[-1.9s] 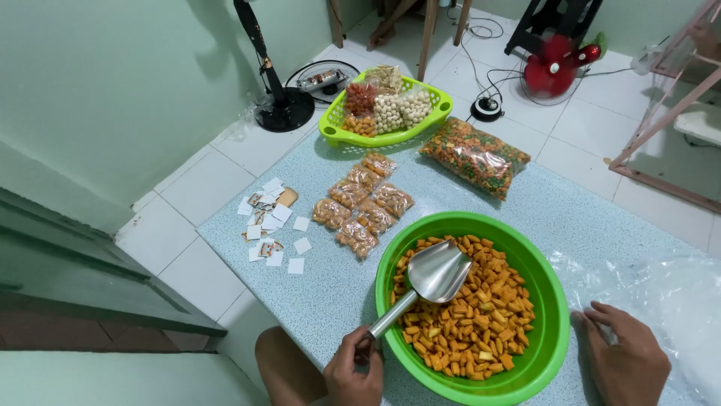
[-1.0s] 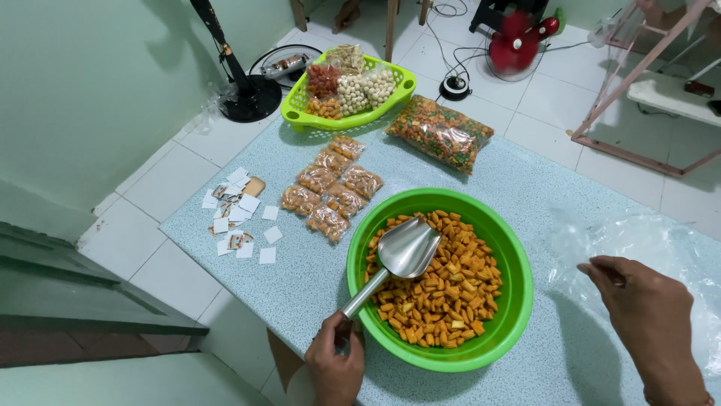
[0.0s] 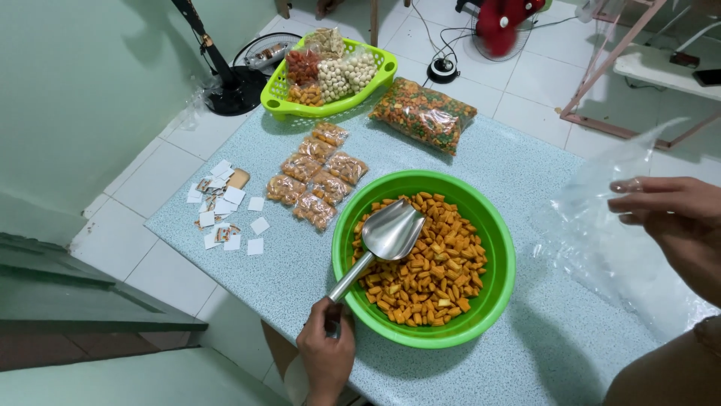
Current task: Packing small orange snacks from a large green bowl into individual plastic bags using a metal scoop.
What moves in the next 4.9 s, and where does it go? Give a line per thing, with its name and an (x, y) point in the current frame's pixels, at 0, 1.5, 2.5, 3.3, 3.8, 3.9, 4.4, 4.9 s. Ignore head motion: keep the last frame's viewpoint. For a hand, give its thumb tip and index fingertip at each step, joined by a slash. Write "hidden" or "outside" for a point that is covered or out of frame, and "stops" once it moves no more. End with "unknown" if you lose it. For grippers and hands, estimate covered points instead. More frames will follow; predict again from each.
small clear plastic bag: (614, 180) (439, 284) (425, 301) (422, 348) (403, 359) (400, 357) (395, 331) (394, 324)
left hand: (346, 312)/(339, 301) (409, 335)/(411, 337) (410, 341)/(411, 346) (404, 357)/(406, 387) (404, 380)/(395, 352) (402, 380)/(385, 346) (371, 369)/(369, 311) (434, 379)/(433, 335)
right hand: (633, 207)/(615, 205) (443, 325)/(436, 305) (445, 339)/(434, 327) (434, 324)/(425, 328) (428, 369)/(416, 362) (430, 349)/(416, 352) (427, 315)/(413, 276) (425, 329)/(420, 294)

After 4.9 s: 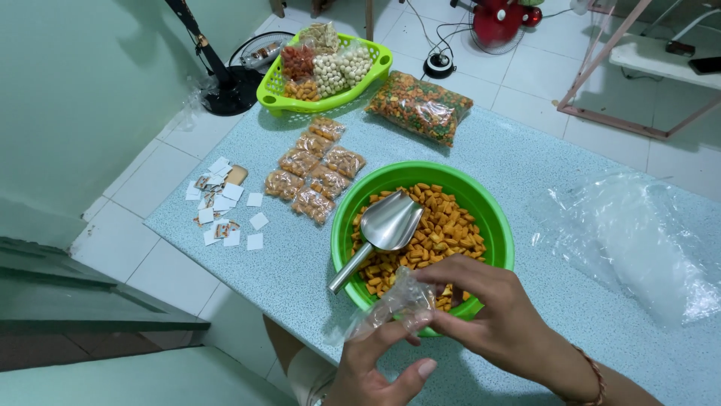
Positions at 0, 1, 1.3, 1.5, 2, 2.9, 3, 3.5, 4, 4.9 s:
small clear plastic bag: (389, 309) (381, 316) (383, 323) (380, 318) (380, 291) (425, 263) (424, 262) (430, 265) (429, 303) (457, 402)
left hand: (429, 361)/(427, 318) (420, 356)/(422, 333) (421, 347)/(435, 341) (420, 349)/(429, 335) (407, 370)/(380, 292) unknown
right hand: (419, 313)/(414, 278) (425, 301)/(410, 289) (415, 303)/(415, 308) (422, 299)/(438, 312) (415, 311)/(408, 284) (464, 261)/(452, 246) (460, 264)/(451, 247) (451, 278)/(445, 254) (442, 328)/(426, 305) (493, 385)/(483, 399)

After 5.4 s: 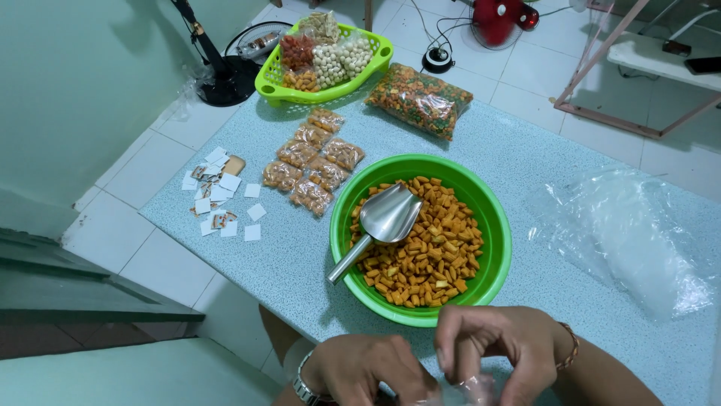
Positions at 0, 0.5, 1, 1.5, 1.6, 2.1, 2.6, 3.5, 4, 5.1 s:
metal scoop: (382, 222) (382, 222) (382, 222) (382, 222) (382, 222) (382, 222) (382, 222) (355, 234) (390, 246) (366, 244)
small clear plastic bag: (464, 392) (447, 395) (436, 353) (436, 330) (423, 294) (437, 286) (430, 292) (465, 193) (461, 192) (436, 213)
left hand: outside outside (362, 349)/(389, 368) (385, 323)/(397, 330) (391, 304)/(403, 301) (440, 336)/(445, 297) (415, 329)/(437, 315) (311, 253)/(325, 221) (356, 265)/(366, 243) (330, 264)/(338, 228)
right hand: outside/(443, 365) outside/(422, 397) (451, 318)/(411, 278) (451, 279)/(421, 243) (468, 257)/(440, 217) (433, 311)/(419, 217) (431, 330)/(403, 227) (457, 214)/(488, 145) (459, 211)/(485, 147) (467, 222)/(438, 170)

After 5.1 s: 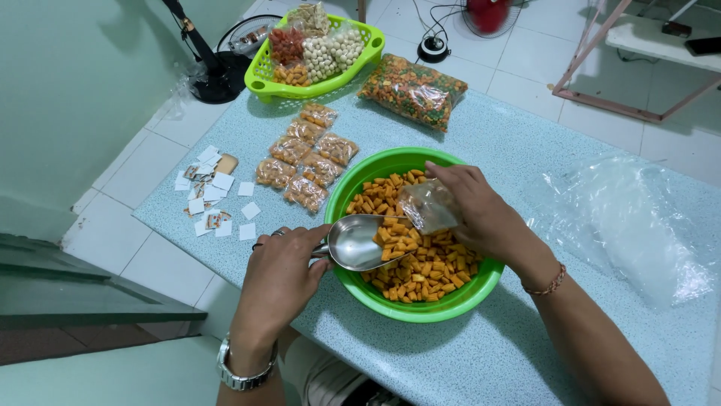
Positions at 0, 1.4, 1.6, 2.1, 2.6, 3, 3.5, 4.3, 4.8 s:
metal scoop: (358, 242) (378, 213) (365, 220) (390, 250) (396, 261) stops
small clear plastic bag: (429, 208) (429, 203) (431, 202) (460, 184) (431, 220) (419, 224) (410, 225) (424, 206) (409, 195)
left hand: (322, 263)/(330, 227) (343, 229)/(348, 201) (334, 244)/(340, 207) (362, 268)/(364, 244) (409, 246)/(384, 183) (409, 231)/(406, 220) (391, 217)/(389, 194) (406, 250)/(397, 228) (407, 239)/(396, 227)
right hand: (462, 216)/(430, 164) (444, 223)/(424, 173) (449, 215)/(426, 175) (466, 185)/(452, 161) (448, 212)/(407, 196) (414, 266)/(400, 232) (411, 264)/(398, 242) (414, 248)/(402, 226) (429, 236)/(423, 199)

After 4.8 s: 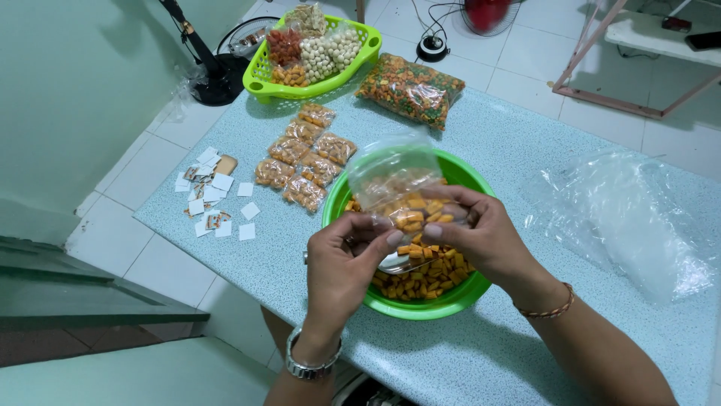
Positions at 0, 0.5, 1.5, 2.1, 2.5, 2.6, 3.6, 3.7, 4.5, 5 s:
metal scoop: (393, 258) (393, 258) (393, 258) (393, 258) (393, 258) (388, 246) (390, 203) (395, 201) (329, 247) (364, 215)
small clear plastic bag: (403, 192) (413, 205) (404, 254) (414, 235) (446, 209) (451, 202) (456, 192) (457, 191) (435, 205) (433, 200)
left hand: (402, 235)/(391, 224) (433, 276)/(399, 246) (405, 325)/(404, 298) (392, 310)/(398, 260) (362, 283)/(348, 238) (366, 285)/(356, 233) (355, 228)/(364, 200) (363, 226)/(370, 199) (299, 277)/(299, 232) (331, 243)/(334, 200)
right hand: (424, 232)/(419, 196) (453, 197)/(437, 178) (418, 229)/(399, 217) (439, 208)/(421, 188) (468, 182)/(450, 168) (474, 177)/(457, 161) (482, 162)/(461, 147) (483, 161)/(461, 145) (459, 180)/(447, 161) (444, 199)/(436, 168)

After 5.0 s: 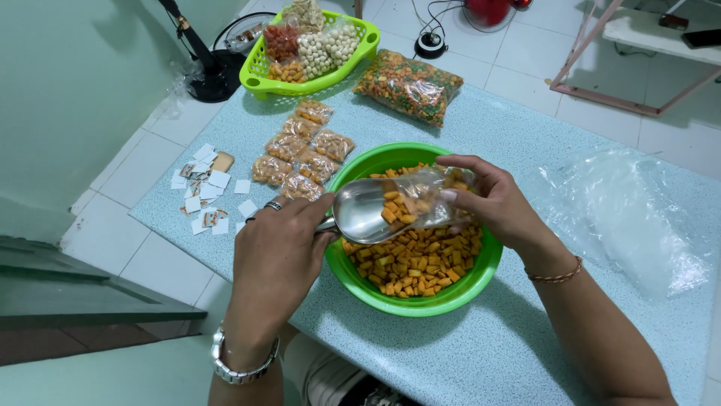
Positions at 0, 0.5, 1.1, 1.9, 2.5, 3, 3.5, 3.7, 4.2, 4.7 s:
metal scoop: (365, 211) (369, 200) (368, 196) (377, 197) (346, 199) (392, 226) stops
small clear plastic bag: (434, 196) (432, 196) (439, 188) (441, 190) (448, 171) (439, 178) (440, 189) (441, 187) (451, 186) (445, 196)
left hand: (332, 239)/(335, 196) (327, 205)/(339, 182) (325, 206)/(338, 177) (319, 204)/(345, 174) (308, 237)/(304, 187) (369, 256)/(362, 225) (395, 255)/(375, 203) (399, 262)/(380, 211) (441, 296)/(432, 265) (458, 283)/(450, 231)
right hand: (445, 195)/(436, 164) (445, 191)/(432, 165) (454, 193)/(443, 152) (453, 205)/(446, 137) (469, 181)/(464, 129) (454, 202)/(476, 133) (443, 222)/(449, 142) (443, 218)/(450, 141) (441, 209)/(472, 131) (470, 226)/(504, 131)

